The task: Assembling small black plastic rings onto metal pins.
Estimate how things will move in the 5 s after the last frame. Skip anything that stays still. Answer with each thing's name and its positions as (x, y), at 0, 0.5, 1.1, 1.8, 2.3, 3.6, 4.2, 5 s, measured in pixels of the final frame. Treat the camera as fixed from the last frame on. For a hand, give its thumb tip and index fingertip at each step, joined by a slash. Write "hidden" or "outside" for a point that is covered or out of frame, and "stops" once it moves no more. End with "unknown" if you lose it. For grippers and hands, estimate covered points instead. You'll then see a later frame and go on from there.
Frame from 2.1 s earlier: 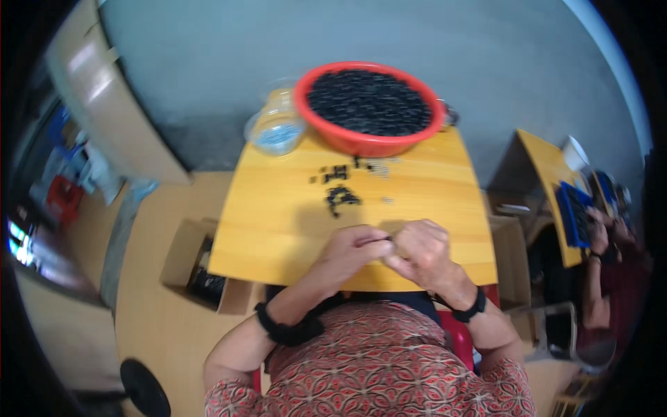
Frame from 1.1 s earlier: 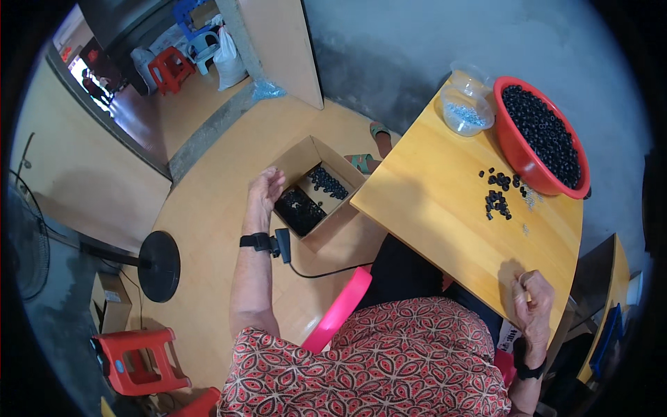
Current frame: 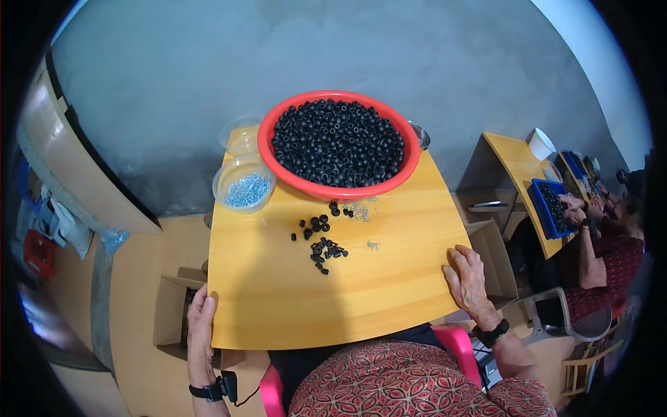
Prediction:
left hand: (209, 294)/(212, 283) (227, 301)/(212, 282) (223, 301)/(213, 284) (210, 302)/(202, 289) (203, 314)/(187, 302) (208, 282)/(203, 274) (206, 284)/(198, 280) (209, 269)/(209, 267)
right hand: (449, 270)/(455, 252) (451, 284)/(456, 267) (451, 283)/(457, 269) (449, 284)/(454, 267) (446, 292)/(453, 274) (436, 277)/(444, 267) stops

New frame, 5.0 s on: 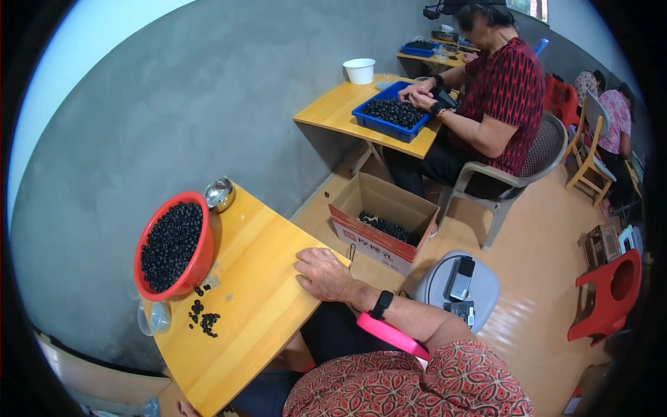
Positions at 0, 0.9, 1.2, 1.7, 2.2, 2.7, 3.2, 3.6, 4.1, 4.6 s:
pink plastic armchair: (392, 336) (392, 336) (392, 336) (392, 336) (415, 347) (416, 344) (424, 340) (419, 337) (409, 340) (407, 339)
left hand: (183, 378)/(188, 377) outside outside outside outside (262, 415)/(275, 415) (288, 402)/(303, 400) (285, 389)/(300, 387) (270, 391)/(285, 391) (263, 396)/(277, 397)
right hand: (301, 276)/(303, 270) (301, 277)/(301, 269) (306, 275)/(306, 266) (335, 313)/(336, 308) (368, 344)/(364, 337) (369, 333)/(364, 311) (376, 328)/(381, 308) (370, 326)/(372, 308) (364, 325)/(368, 310) (362, 327)/(366, 313)

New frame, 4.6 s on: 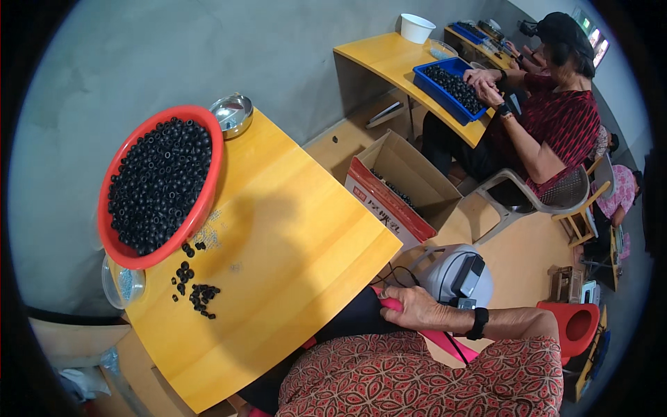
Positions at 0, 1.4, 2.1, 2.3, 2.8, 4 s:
pink plastic armchair: (438, 337) (421, 377) (394, 392) stops
left hand: (248, 370)/(259, 368) (250, 396)/(260, 397) (252, 387)/(264, 384) (245, 387)/(251, 388) (207, 399)/(212, 401) (186, 344)/(194, 336)
right hand: (384, 314)/(384, 297) (387, 296)/(386, 286) (392, 294)/(389, 287) (390, 292)/(388, 286) (389, 301)/(397, 273) (193, 297)/(190, 289)

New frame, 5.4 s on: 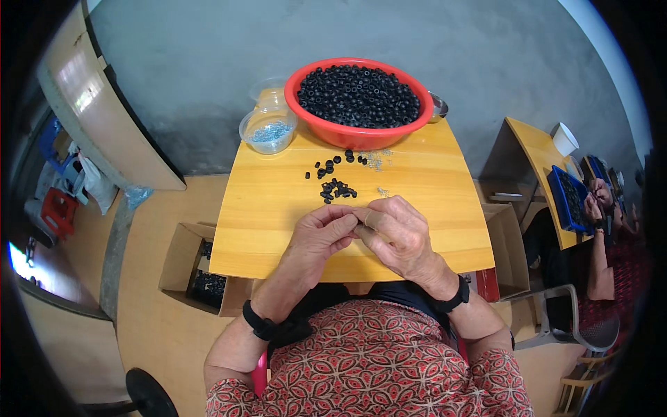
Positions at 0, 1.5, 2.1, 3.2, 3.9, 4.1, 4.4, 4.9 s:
round black plastic ring: (360, 220) (361, 217) (353, 217) (344, 219) (346, 217) (354, 219) (364, 225) (366, 227)
small metal spring pin: hidden hidden hidden hidden (393, 170) (391, 188) (375, 221) (370, 228)
left hand: (349, 215)/(356, 210) (353, 223)/(357, 212) (354, 224)/(351, 207) (342, 219)/(342, 213) (345, 218)/(345, 213) (353, 223)/(353, 214) (362, 232)/(363, 220) (365, 233)/(365, 221)
right hand: (361, 229)/(364, 218) (367, 226)/(371, 221) (365, 229)/(363, 215) (394, 165)/(395, 162) (399, 175)/(398, 173) (392, 191)/(393, 188) (382, 225)/(386, 220) (378, 233)/(380, 223)

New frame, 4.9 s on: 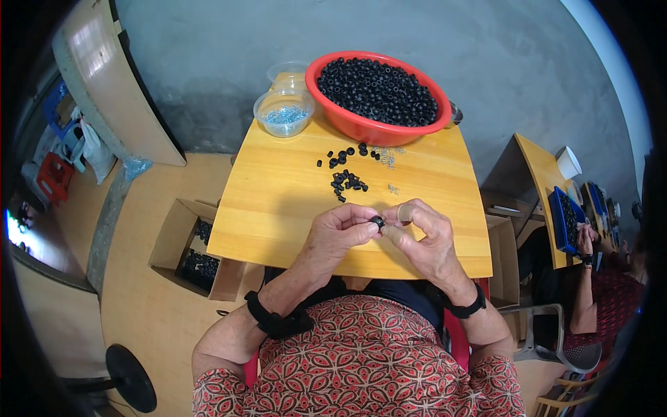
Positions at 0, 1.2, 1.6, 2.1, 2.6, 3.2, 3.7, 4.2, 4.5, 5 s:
round black plastic ring: (376, 222) (288, 197) (298, 200) (327, 191) (357, 197) (360, 202) (371, 211) (374, 215) stops
small black plastic cylinder insert: hidden (364, 181) (362, 184) (358, 186) (366, 209) (371, 210) (389, 207) (384, 216) stops
left hand: (375, 228)/(376, 216) (281, 199)/(287, 191) (291, 200)/(297, 194) (324, 195)/(326, 187) (359, 205)/(356, 192) (362, 209)/(358, 195) (368, 218)/(370, 205) (373, 224)/(375, 208) (372, 227)/(374, 214) (372, 227)/(374, 215)
right hand: (389, 230)/(392, 220) (369, 177)/(371, 182) (365, 185)/(368, 185) (367, 192)/(369, 187) (371, 215)/(372, 207) (374, 219)/(380, 213) (392, 214)/(397, 209) (393, 222)/(401, 220) stops

